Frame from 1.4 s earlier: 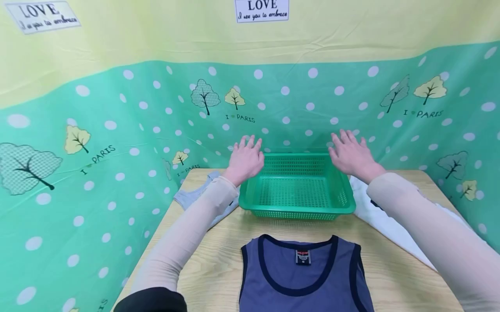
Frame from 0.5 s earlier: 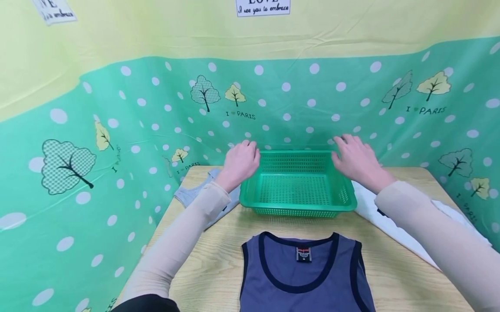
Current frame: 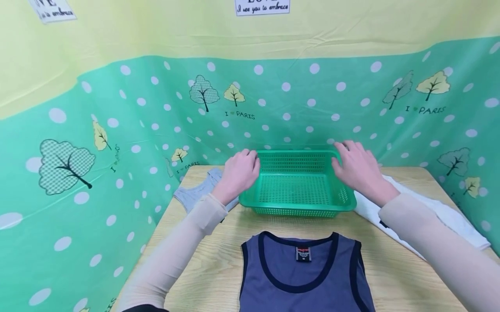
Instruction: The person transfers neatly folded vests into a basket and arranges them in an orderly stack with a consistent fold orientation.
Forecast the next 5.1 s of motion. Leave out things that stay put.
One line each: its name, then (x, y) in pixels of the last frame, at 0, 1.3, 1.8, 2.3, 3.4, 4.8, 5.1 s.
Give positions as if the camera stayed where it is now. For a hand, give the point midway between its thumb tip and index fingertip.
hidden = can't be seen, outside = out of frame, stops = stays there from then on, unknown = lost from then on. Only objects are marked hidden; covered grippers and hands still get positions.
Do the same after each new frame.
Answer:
left hand: (255, 157) (259, 215) (256, 230) (254, 239) (257, 244) (264, 246) (264, 244)
right hand: (334, 150) (336, 198) (333, 223) (337, 235) (340, 237) (341, 239) (346, 244)

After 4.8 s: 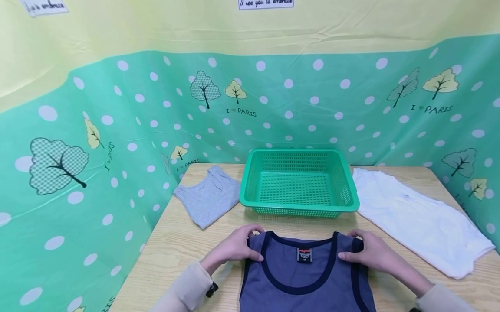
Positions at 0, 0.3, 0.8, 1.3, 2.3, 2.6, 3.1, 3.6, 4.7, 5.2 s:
left hand: (261, 250) (261, 248) (252, 245) (251, 261) (254, 264) (255, 267) (260, 262) (259, 267) (257, 269) (257, 265)
right hand: (343, 247) (348, 251) (352, 261) (348, 278) (345, 273) (344, 269) (343, 271) (341, 274) (344, 272) (345, 266)

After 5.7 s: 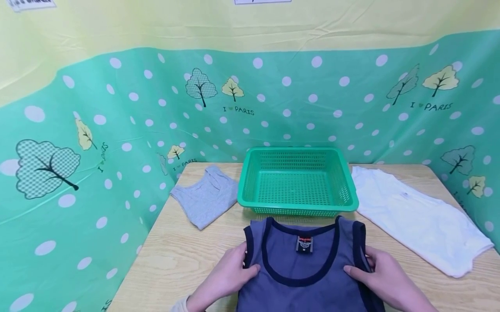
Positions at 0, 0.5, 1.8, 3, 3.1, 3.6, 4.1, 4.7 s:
folded navy vest with dark trim: (305, 274) (306, 269) (303, 245) (299, 215) (299, 212) (298, 199) (297, 186) (297, 173)
left hand: (257, 262) (257, 255) (250, 228) (249, 198) (249, 195) (251, 185) (252, 171) (255, 157)
right hand: (347, 262) (350, 257) (342, 230) (336, 203) (335, 200) (332, 186) (331, 174) (332, 160)

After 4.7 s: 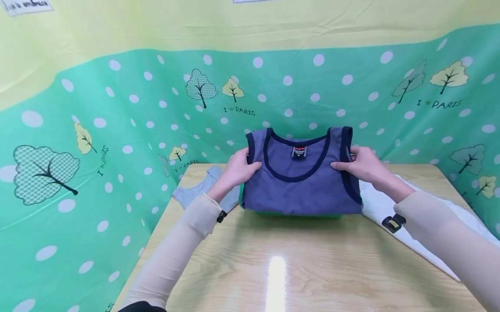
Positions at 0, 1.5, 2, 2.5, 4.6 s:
folded navy vest with dark trim: (299, 174) (296, 180) (296, 181) (297, 182) (295, 187)
left hand: (256, 158) (258, 168) (257, 171) (259, 175) (268, 170)
right hand: (334, 161) (324, 170) stops

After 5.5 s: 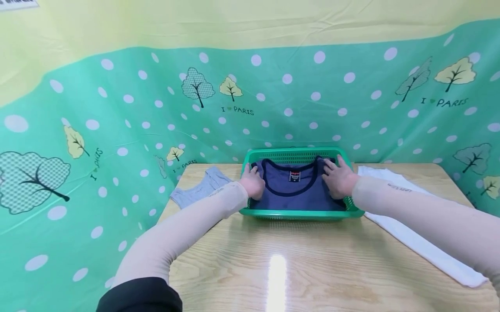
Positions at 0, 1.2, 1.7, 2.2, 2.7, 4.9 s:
left hand: (259, 189) (261, 195) (265, 194) (267, 195) (268, 195) (263, 201)
right hand: (325, 185) (325, 199) (313, 194) (301, 200) (304, 201) (319, 201)

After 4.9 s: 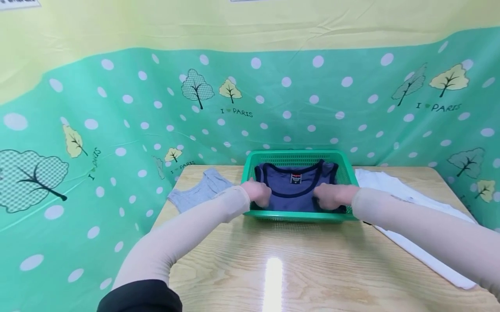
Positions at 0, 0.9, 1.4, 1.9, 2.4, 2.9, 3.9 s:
left hand: (261, 203) (276, 205) (286, 232) (299, 250) (305, 254) (314, 257) (347, 263)
right hand: (317, 203) (309, 213) (311, 231) (315, 247) (321, 255) (331, 256) (387, 248)

